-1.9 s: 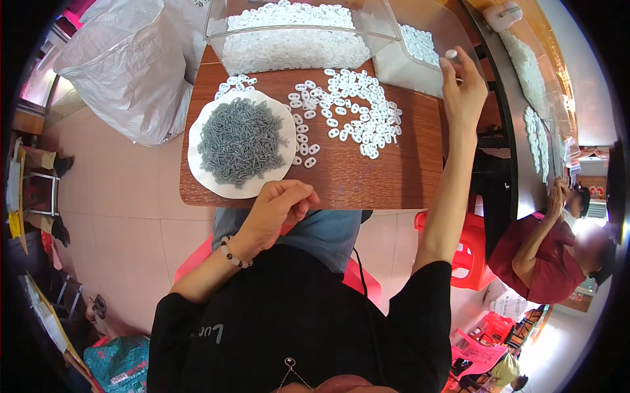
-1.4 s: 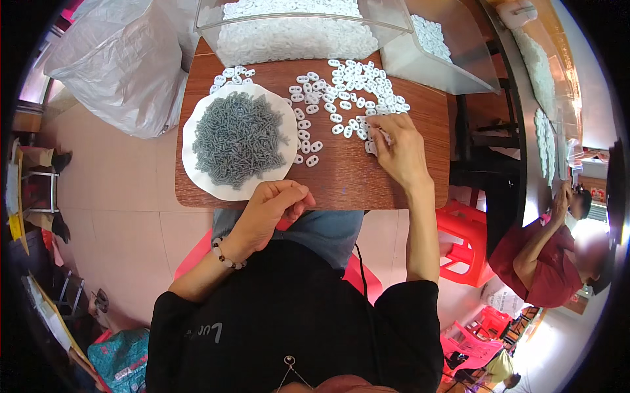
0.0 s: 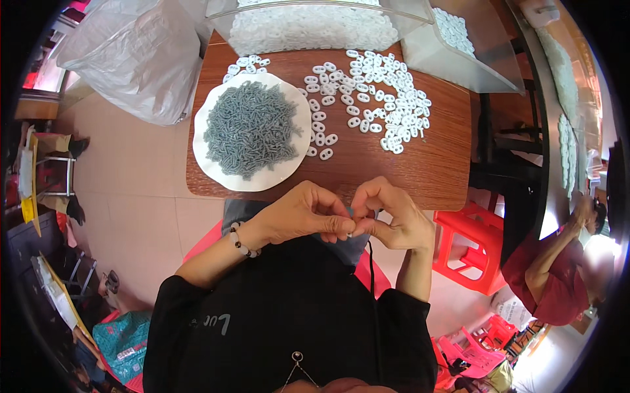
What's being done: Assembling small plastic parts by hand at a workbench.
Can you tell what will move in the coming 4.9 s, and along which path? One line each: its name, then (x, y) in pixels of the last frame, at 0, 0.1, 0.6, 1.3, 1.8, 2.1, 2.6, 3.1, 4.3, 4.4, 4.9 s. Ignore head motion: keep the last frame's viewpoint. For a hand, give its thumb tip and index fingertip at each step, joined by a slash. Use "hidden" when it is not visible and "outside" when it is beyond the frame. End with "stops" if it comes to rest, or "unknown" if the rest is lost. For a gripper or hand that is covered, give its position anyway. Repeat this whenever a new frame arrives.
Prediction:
white plastic cord lock insert: (350, 234) (346, 238) (339, 190) (348, 186) (344, 185) (341, 184) (318, 167) (320, 157) hidden hidden hidden
left hand: (352, 225)/(347, 227) (348, 228)/(345, 232) (336, 189)/(337, 191) (232, 135)/(231, 126) (236, 130)/(235, 125) (235, 124)/(235, 122) (266, 141)/(266, 136) (263, 146)/(263, 142) (279, 157)/(277, 154) (277, 157)/(277, 156) (271, 154)/(267, 152)
right hand: (353, 233)/(359, 203) (348, 236)/(356, 209) (339, 200)/(345, 191) (355, 189)/(354, 191) (351, 187)/(350, 189) (349, 186)/(348, 189) (327, 168)/(326, 172) (323, 160)/(328, 164) (292, 159)/(298, 157) (289, 156)/(294, 155) (286, 152)/(286, 159)

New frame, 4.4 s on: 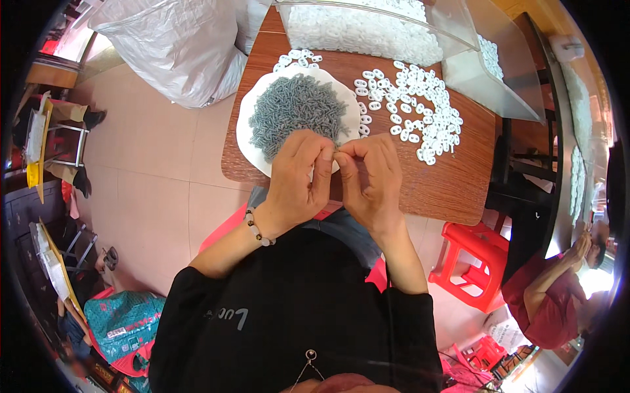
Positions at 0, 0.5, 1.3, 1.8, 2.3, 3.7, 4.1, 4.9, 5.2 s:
white plastic cord lock insert: hidden hidden (353, 152) (353, 152) (353, 152) (389, 193) (386, 191) (380, 189) (386, 188)
small gray metal spring: (336, 148) (332, 147) (338, 159) (341, 166) (364, 204) (374, 191) (374, 189) (371, 189) (369, 187)
left hand: (330, 152)/(329, 151) (326, 148)/(321, 146) (303, 122)/(306, 140) (338, 159)/(334, 175) (360, 202)/(360, 207) (368, 189)/(367, 191) (368, 189)/(367, 191) (365, 190)/(367, 190) (363, 187)/(362, 188)
right hand: (343, 153)/(348, 153) (341, 148)/(339, 155) (338, 146)/(340, 143) (350, 172)/(352, 168) (371, 207)/(377, 206) (388, 195)/(387, 191) stops

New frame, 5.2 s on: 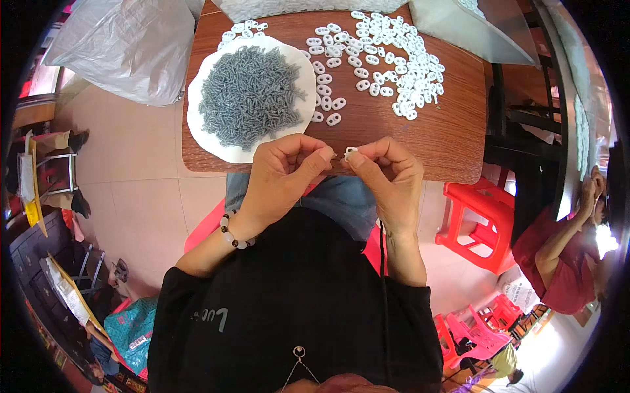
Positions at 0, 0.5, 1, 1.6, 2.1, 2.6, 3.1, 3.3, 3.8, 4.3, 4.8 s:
white plastic cord lock insert: (350, 153) (345, 154) (343, 153) (339, 155) (336, 152) (341, 149) (342, 147) (338, 148) (337, 150) (339, 146) (364, 144)
small gray metal spring: (336, 154) (336, 155) (335, 155) hidden hidden (331, 149) (333, 148) hidden hidden hidden (352, 142)
left hand: (328, 155)/(329, 156) (328, 152)/(331, 154) (329, 154)/(331, 155) (328, 156)/(329, 157) (325, 154)/(329, 156) (319, 146)/(331, 155) (323, 145)/(332, 151) (327, 149)/(331, 149) (326, 153)/(330, 150) (324, 146)/(331, 148) (322, 130)/(333, 129)
right hand: (354, 158)/(353, 157) (350, 159)/(350, 157) (348, 158)/(347, 157) (344, 159)/(341, 157) (341, 157)/(339, 155) (349, 151)/(344, 149) (350, 149)/(344, 148) (347, 151)/(343, 151) (345, 153)/(343, 151) (347, 149)/(345, 145) (368, 147)/(367, 144)

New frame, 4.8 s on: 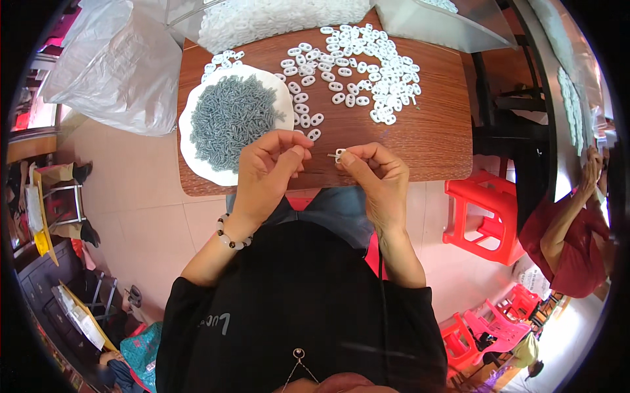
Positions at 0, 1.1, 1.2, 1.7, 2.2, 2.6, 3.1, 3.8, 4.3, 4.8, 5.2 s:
white plastic cord lock insert: (340, 155) (407, 162) (406, 160) (402, 153) (369, 154) (368, 152) (358, 150) (351, 155) stops
small gray metal spring: (332, 155) (401, 159) (399, 158) (395, 151) (362, 152) (362, 150) (352, 150) (346, 155) (341, 156) stops
white oval two-hole plastic shell: (317, 119) hidden hidden (342, 110) (344, 143) (350, 157) (344, 158) (326, 143) (331, 148) stops
left hand: (301, 147)/(312, 145) (324, 124)/(323, 108) (321, 121)/(320, 110) (338, 107)/(344, 102) (330, 140)/(343, 130) (335, 157)/(346, 146) (337, 162)/(347, 147) (316, 143)/(325, 135) (319, 147)/(333, 137) (318, 147)/(332, 139) (318, 150)/(329, 139)
right hand: (347, 158)/(346, 155) (413, 164)/(411, 161) (412, 162)/(410, 160) (408, 155)/(404, 152) (381, 153)/(371, 153) (379, 151)/(370, 149) (368, 152)/(358, 137) (360, 156)/(355, 145) (358, 160)/(356, 153) stops

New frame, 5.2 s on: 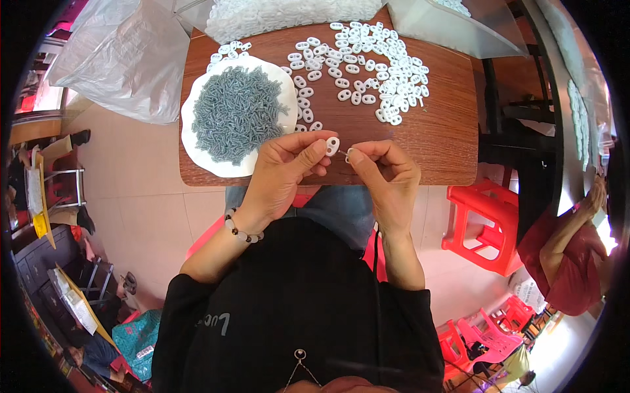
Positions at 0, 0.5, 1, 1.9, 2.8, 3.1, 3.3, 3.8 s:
white plastic cord lock insert: (349, 155) (347, 155) (341, 155) (350, 199) (348, 198) (354, 197) (365, 194) (388, 187)
white oval two-hole plastic shell: (332, 146) (331, 147) (335, 153) (346, 189) (346, 190) (353, 188) (363, 184) (387, 179)
left hand: (320, 146)/(332, 136) (323, 149)/(331, 138) (328, 153)/(336, 141) (334, 184)/(342, 191) (337, 189)/(342, 199) (344, 186)/(348, 200) (356, 187)/(355, 200) (382, 179)/(375, 199)
right hand: (357, 156)/(356, 151) (355, 155)/(353, 151) (349, 159)/(349, 151) (345, 217)/(336, 168) (348, 218)/(335, 175) (353, 214)/(342, 172) (368, 208)/(351, 164) (395, 199)/(372, 161)

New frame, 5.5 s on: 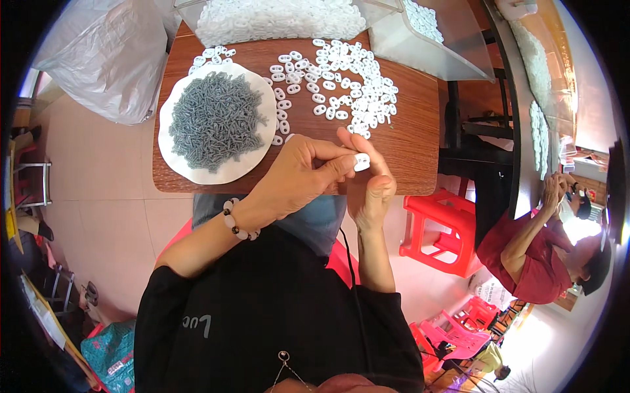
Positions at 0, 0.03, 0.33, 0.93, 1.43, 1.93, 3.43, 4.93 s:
left hand: (355, 161)/(359, 173) (354, 160)/(358, 172) (349, 154)/(352, 172) (292, 173)/(296, 190) (292, 165)/(294, 183) (287, 161)/(290, 176) (212, 119)/(217, 105) (244, 137)/(241, 136)
right hand: (387, 186)/(355, 136) (387, 183)/(354, 136) (351, 171)/(348, 139) (449, 38)/(453, 28) (352, 104)/(351, 94) (350, 100)/(351, 95) (270, 145)/(266, 135) (258, 143)/(260, 138)

